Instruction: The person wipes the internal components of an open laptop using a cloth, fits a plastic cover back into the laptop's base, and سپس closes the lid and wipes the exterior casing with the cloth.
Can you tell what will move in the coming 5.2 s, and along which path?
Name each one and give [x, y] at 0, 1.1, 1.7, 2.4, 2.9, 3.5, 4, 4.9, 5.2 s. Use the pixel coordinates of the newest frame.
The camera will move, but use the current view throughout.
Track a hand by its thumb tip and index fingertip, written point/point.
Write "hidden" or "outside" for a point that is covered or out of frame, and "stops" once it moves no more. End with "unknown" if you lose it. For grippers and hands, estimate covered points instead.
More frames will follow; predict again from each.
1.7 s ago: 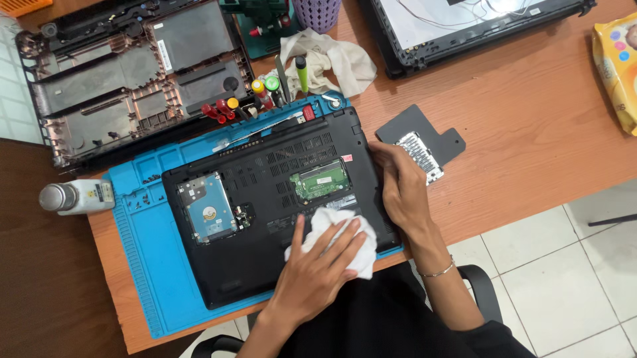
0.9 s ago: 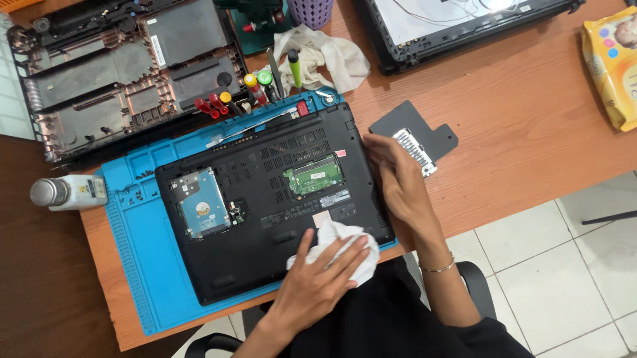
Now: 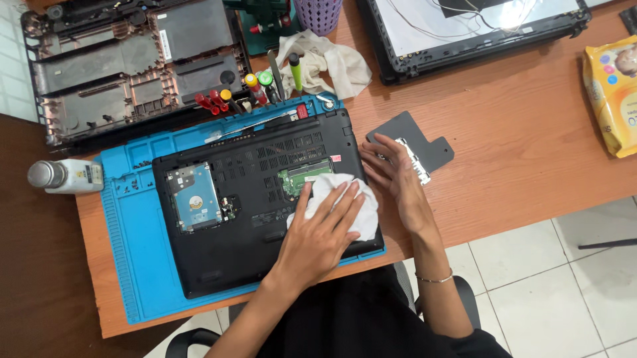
white wet wipe: [336, 207] [256, 193] [230, 248] [189, 210] [194, 217] [198, 189] [205, 178] [247, 217] [271, 221]
left hand: [361, 234]/[361, 195] [297, 209]/[262, 172] [263, 262]/[230, 228] [229, 220]/[196, 187] [234, 231]/[198, 196] [237, 204]/[206, 168] [243, 192]/[209, 154] [269, 233]/[264, 199] [284, 235]/[291, 218]
right hand: [407, 156]/[376, 139] [376, 167]/[367, 150] [371, 166]/[366, 149] [371, 169]/[365, 153] [374, 168]/[368, 153] [375, 168]/[368, 153] [375, 169]/[368, 154] [368, 172]/[363, 154] [358, 183]/[357, 161]

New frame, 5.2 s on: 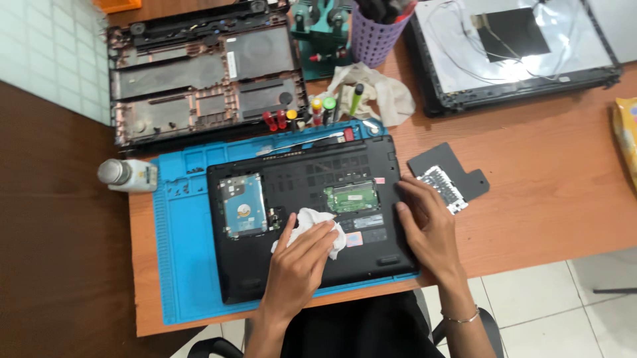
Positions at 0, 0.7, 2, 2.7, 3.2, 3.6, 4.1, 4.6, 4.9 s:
white wet wipe: [314, 234] [389, 217] [533, 163] stops
small vented RAM cover: [442, 190] [442, 190] [445, 192] [422, 187] [374, 192] [355, 201] [365, 185] [360, 193] [359, 193]
left hand: [326, 248]/[335, 233] [403, 212]/[399, 204] [446, 205]/[431, 164] [410, 177]/[402, 169] [353, 187]/[354, 178] [340, 190]/[344, 177] [350, 204]/[346, 182] [340, 189]/[343, 178] [340, 188]/[341, 182]
right hand: [401, 205]/[400, 184] [396, 235]/[414, 210] [559, 189]/[573, 159] [453, 191]/[437, 193] [402, 194]/[389, 191] [365, 207]/[348, 165] [374, 185]/[370, 165] [384, 209]/[371, 166] [383, 212]/[374, 172]

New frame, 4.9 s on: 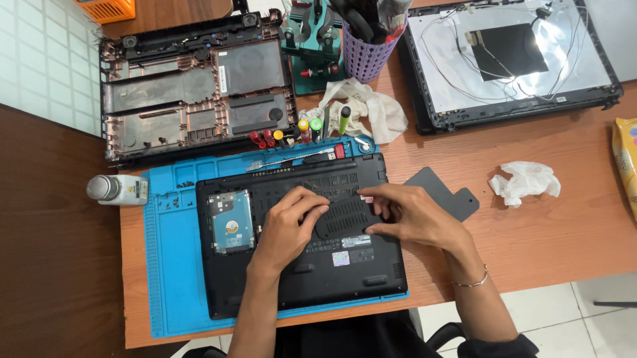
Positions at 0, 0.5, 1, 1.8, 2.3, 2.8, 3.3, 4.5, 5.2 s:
left hand: [326, 209]/[327, 202] [328, 209]/[327, 202] [327, 209]/[326, 204] [329, 220]/[325, 206] [327, 247]/[324, 207] [328, 245]/[324, 211] [323, 236]/[324, 213] [321, 231]/[326, 211] [336, 235]/[324, 213]
right hand: [370, 233]/[361, 192] [370, 231]/[363, 198] [367, 231]/[362, 200] [370, 235]/[360, 201] [371, 237]/[361, 202] [370, 237]/[362, 202] [369, 234]/[365, 204] [367, 231]/[369, 204] [362, 231]/[362, 200]

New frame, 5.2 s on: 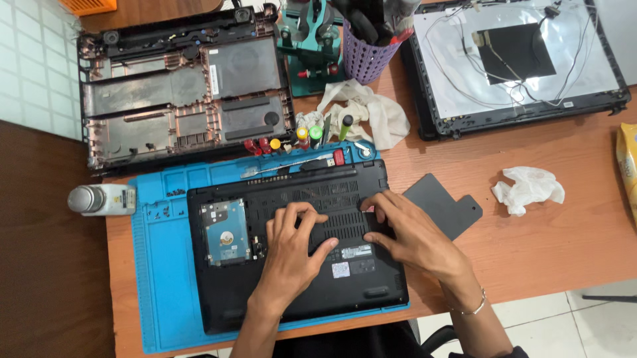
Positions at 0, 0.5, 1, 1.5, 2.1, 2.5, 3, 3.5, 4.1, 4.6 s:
small vented RAM cover: [342, 226] [345, 222] [346, 218] [346, 223] [346, 227] [344, 234] [328, 228] [322, 219] [326, 219] [344, 219]
left hand: [337, 245]/[325, 221] [358, 234]/[335, 207] [364, 235]/[338, 208] [329, 237]/[320, 206] [327, 238]/[317, 207] [321, 246]/[317, 213] [316, 241]/[313, 211] [319, 238]/[311, 205] [326, 243]/[312, 200] [342, 230]/[330, 195]
right hand: [364, 241]/[364, 209] [370, 235]/[368, 207] [369, 233]/[367, 205] [367, 239]/[368, 208] [366, 237]/[371, 210] [364, 245]/[366, 215] [336, 242]/[348, 211] [324, 238]/[337, 207] [338, 236]/[344, 206] [380, 227]/[386, 209]

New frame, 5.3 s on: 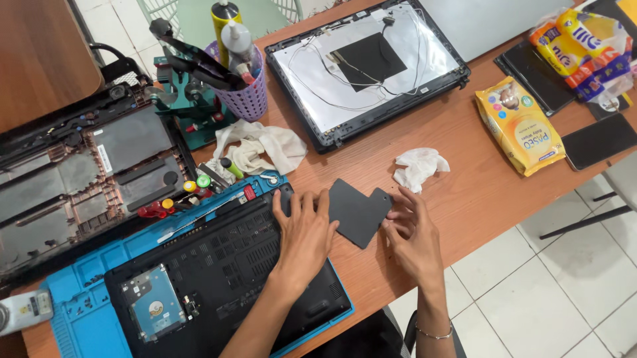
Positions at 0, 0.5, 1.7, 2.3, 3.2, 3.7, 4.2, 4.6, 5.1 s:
black plastic drive cover with tab: [357, 212] [343, 216] [184, 295] [182, 292] [175, 291] [176, 291] [179, 293] stops
left hand: [335, 223]/[325, 190] [320, 208]/[319, 189] [179, 294]/[157, 269] [179, 304]/[153, 272] [164, 323]/[131, 291] [167, 312]/[125, 293] [137, 311]/[136, 301] [133, 308]/[136, 301] [134, 305]/[136, 301]
right hand: [383, 221]/[398, 188] [383, 214]/[382, 199] [212, 325]/[199, 289] [211, 322]/[198, 287] [213, 310]/[199, 289] [215, 306]/[200, 287] [210, 316]/[200, 287] [208, 327]/[197, 290] [208, 325]/[204, 291]

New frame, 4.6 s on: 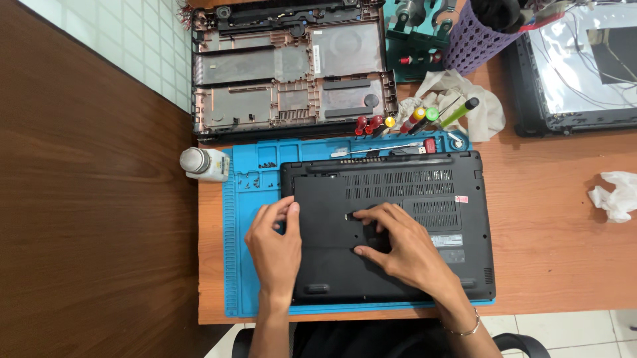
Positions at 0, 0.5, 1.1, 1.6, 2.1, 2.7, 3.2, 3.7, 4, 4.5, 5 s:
left hand: [295, 205]/[294, 199] [297, 203]/[296, 200] [294, 202]/[292, 200] [290, 201]/[289, 196] [293, 204]/[291, 201] [296, 204]/[293, 197] [327, 219]/[323, 194] [337, 228]/[336, 194] [342, 221]/[336, 180] [343, 220]/[339, 180] [340, 220]/[327, 181]
right hand: [355, 253]/[356, 215] [351, 251]/[358, 219] [351, 247]/[353, 212] [349, 249]/[347, 213] [349, 248]/[347, 210] [359, 241]/[358, 213] stops

